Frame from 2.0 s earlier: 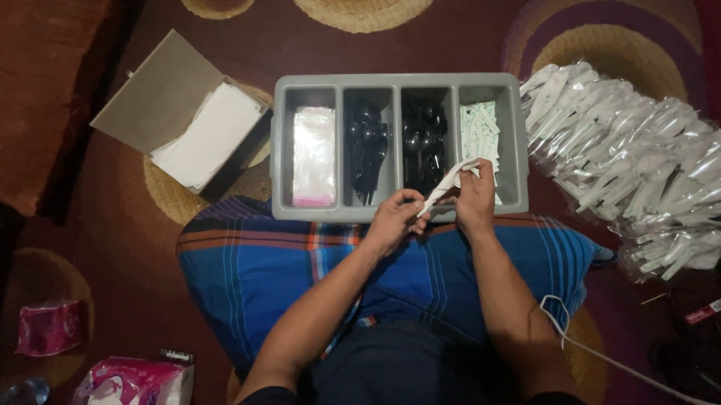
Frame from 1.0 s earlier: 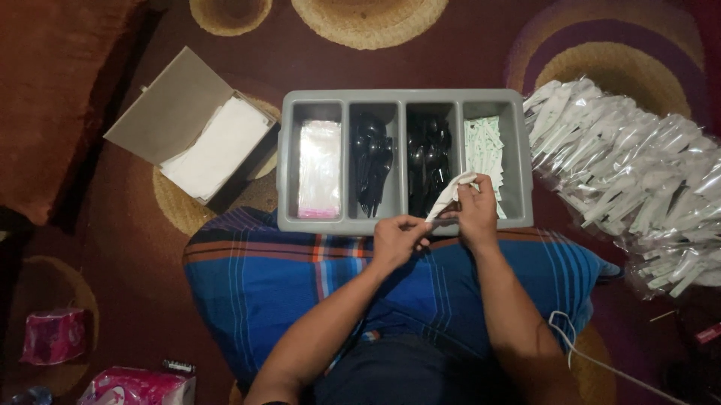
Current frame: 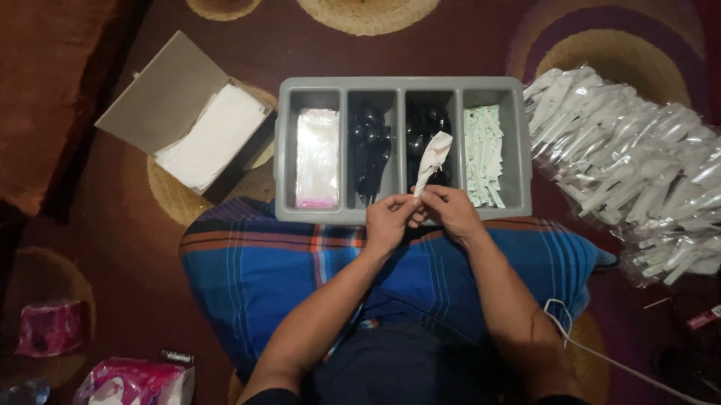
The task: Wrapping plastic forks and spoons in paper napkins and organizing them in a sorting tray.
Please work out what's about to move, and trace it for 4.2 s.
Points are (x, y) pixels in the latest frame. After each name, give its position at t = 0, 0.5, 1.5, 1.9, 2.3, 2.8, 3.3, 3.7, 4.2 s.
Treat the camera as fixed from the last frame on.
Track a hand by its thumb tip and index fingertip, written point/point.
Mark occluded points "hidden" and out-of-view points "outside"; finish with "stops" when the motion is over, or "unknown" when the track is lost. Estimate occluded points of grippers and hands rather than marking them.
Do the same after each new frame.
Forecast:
napkin-wrapped cutlery bundle: (431, 163) (434, 165) (465, 153) (477, 151) (474, 153) (465, 154) (459, 156) (455, 157) (443, 160)
left hand: (420, 201)/(417, 199) (424, 203)/(420, 202) (366, 178)/(360, 167) (309, 175)/(309, 168) (306, 177)/(308, 179) (309, 173)/(312, 178) (314, 186)/(309, 177) (306, 176)/(311, 173) (300, 162)/(302, 148)
right hand: (425, 193)/(421, 193) (420, 195)/(421, 199) (447, 175)/(446, 178) (458, 174)/(456, 175) (455, 177)/(453, 178) (445, 177)/(444, 184) (440, 179)/(439, 186) (436, 179)/(436, 188) (424, 187)/(428, 193)

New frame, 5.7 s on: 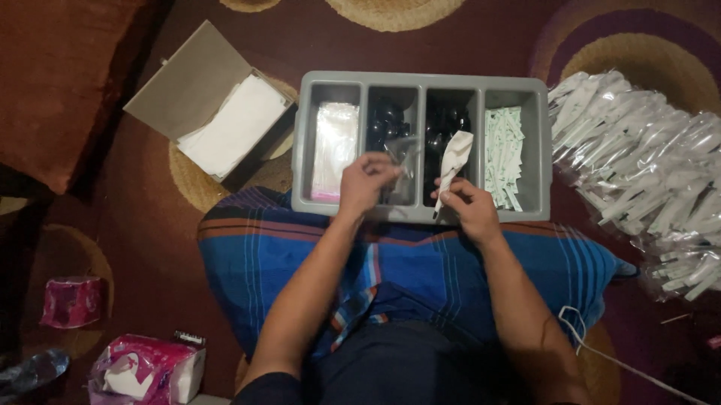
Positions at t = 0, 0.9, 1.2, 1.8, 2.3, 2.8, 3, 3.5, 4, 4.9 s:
napkin-wrapped cutlery bundle: (452, 169) (412, 196) (411, 196) (420, 189) (424, 186) (425, 182) (426, 181) (418, 173) (405, 160) (412, 156)
clear plastic sleeve: (400, 166) (391, 132) (400, 139) (406, 164) (418, 164) (421, 154) (418, 139) (406, 133) (387, 128) (401, 139)
left hand: (401, 174)/(390, 161) (399, 145)/(385, 140) (406, 151)/(390, 142) (415, 161)/(404, 151) (419, 172)/(408, 156) (430, 187)/(418, 172) (431, 189)/(419, 175) (423, 181)/(416, 177) (414, 166)/(407, 163) (425, 182)/(417, 178)
right hand: (435, 195)/(438, 200) (417, 225)/(420, 227) (417, 225)/(418, 228) (422, 216)/(422, 219) (427, 215)/(428, 218) (426, 212)/(428, 214) (428, 211)/(429, 213) (427, 206)/(423, 203) stops

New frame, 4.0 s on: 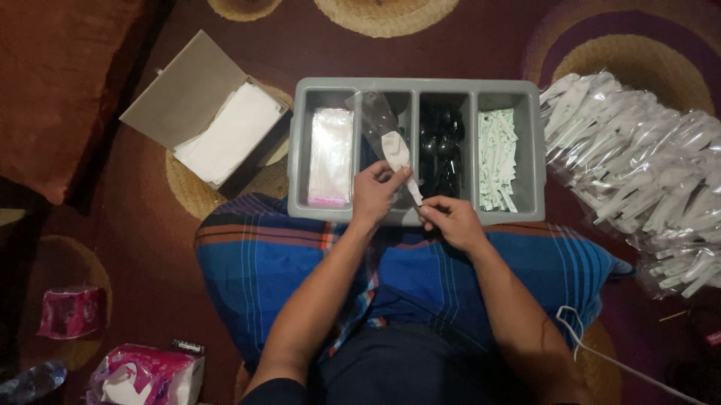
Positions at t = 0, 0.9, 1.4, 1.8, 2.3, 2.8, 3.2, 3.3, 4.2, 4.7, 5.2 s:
napkin-wrapped cutlery bundle: (401, 164) (408, 160) (411, 151) (408, 152) (395, 152) (404, 159) (408, 156) (405, 158) (388, 156) (386, 160) (382, 157)
clear plastic sleeve: (383, 133) (397, 143) (405, 148) (404, 153) (397, 159) (402, 166) (407, 165) (405, 165) (393, 168) stops
paper-wrapped toothpick: hidden hidden hidden hidden hidden hidden hidden hidden hidden (480, 200) (431, 219)
left hand: (410, 170)/(403, 167) (422, 186)/(413, 181) (426, 187)/(417, 181) (425, 189)/(417, 184) (415, 190)/(408, 184) (422, 197)/(414, 192) (429, 201)/(420, 197) (429, 200)/(420, 196) (417, 193)/(410, 189) (413, 192)/(406, 188) (411, 191)/(404, 187)
right hand: (423, 211)/(420, 209) (425, 207)/(421, 206) (425, 205)/(423, 203) (423, 210)/(423, 205) (480, 202)/(482, 194) (425, 218)/(435, 186) (427, 212)/(437, 187) (428, 211)/(435, 191) (507, 195)/(511, 190) (474, 199)/(476, 197) (432, 224)/(432, 218)

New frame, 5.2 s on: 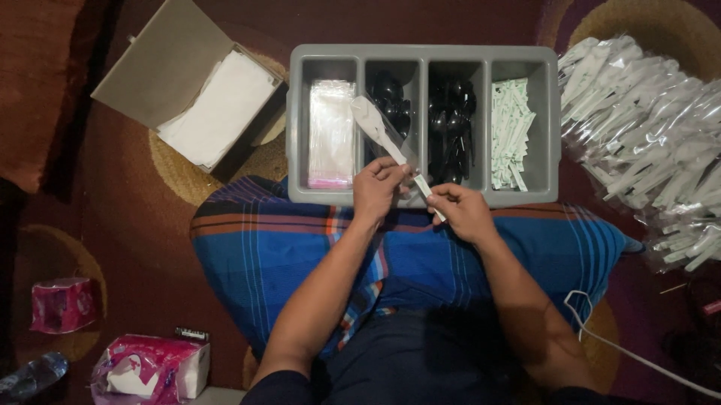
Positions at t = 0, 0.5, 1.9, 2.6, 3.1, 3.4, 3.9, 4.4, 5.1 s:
napkin-wrapped cutlery bundle: (377, 129) (385, 128) (386, 132) (391, 141) (389, 142) (395, 143) (397, 140) (393, 150) (391, 149)
clear plastic sleeve: (388, 144) (393, 141) (393, 146) (397, 152) (394, 153) (398, 152) (400, 150) (398, 158) (395, 157)
paper-wrapped toothpick: (429, 196) (430, 186) (420, 172) (419, 169) (418, 169) (420, 170) (421, 168) (419, 173) (414, 173)
left hand: (409, 167)/(401, 162) (414, 170)/(406, 162) (418, 174)/(410, 164) (427, 181)/(415, 171) (426, 180)/(416, 170) (429, 182)/(419, 171) (425, 175)/(420, 173) (412, 169)/(400, 162) (412, 168)/(399, 160)
right hand: (430, 200)/(430, 194) (432, 188)/(432, 182) (431, 188)/(436, 181) (435, 184)/(445, 179) (428, 190)/(434, 174) (429, 189)/(431, 174) stops

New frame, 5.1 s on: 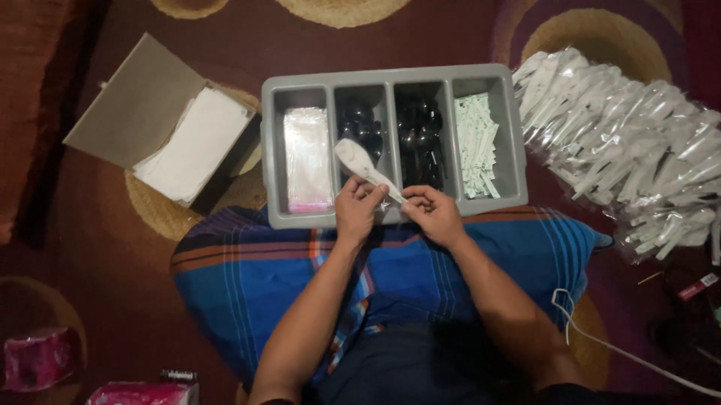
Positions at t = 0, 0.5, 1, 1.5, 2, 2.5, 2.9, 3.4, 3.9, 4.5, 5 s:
napkin-wrapped cutlery bundle: (365, 169) (363, 167) (371, 163) (368, 161) (361, 167) (368, 163) (397, 166) outside outside outside (709, 190)
clear plastic sleeve: (370, 177) (366, 176) (373, 169) (371, 169) (365, 176) (372, 170) (397, 171) outside outside outside (691, 194)
paper-wrapped toothpick: (390, 190) (391, 190) (391, 186) (388, 187) (389, 189) (389, 186) (394, 199) hidden hidden (644, 198) (617, 207)
left hand: (387, 185)/(374, 179) (384, 186)/(375, 178) (391, 191)/(384, 185) (391, 193)/(383, 186) (394, 197)/(385, 189) (392, 194)/(384, 187) (397, 205)/(388, 196) (407, 206)/(403, 197) stops
right hand: (405, 207)/(405, 193) (406, 207)/(406, 196) (406, 204)/(407, 197) (404, 209)/(405, 204) (403, 214)/(405, 202) (405, 213)/(407, 201) (407, 221)/(407, 209) (605, 165)/(617, 163) (645, 194)/(652, 199) (625, 207)/(641, 209) (625, 215)/(633, 215)

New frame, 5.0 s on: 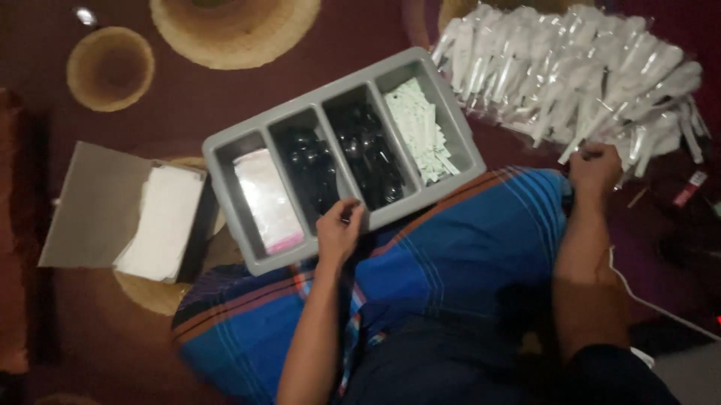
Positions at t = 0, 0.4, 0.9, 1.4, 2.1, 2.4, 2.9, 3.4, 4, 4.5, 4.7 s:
left hand: (360, 209)/(357, 203) (362, 207)/(357, 202) (311, 220)/(306, 213) (319, 213)/(310, 207) (253, 221)/(245, 211) (255, 217)/(247, 207) (261, 223)/(262, 216) stops
right hand: (581, 154)/(588, 152) (485, 163)/(483, 152) (380, 191)/(379, 183) (376, 196)/(375, 191) (372, 195)/(373, 192) stops

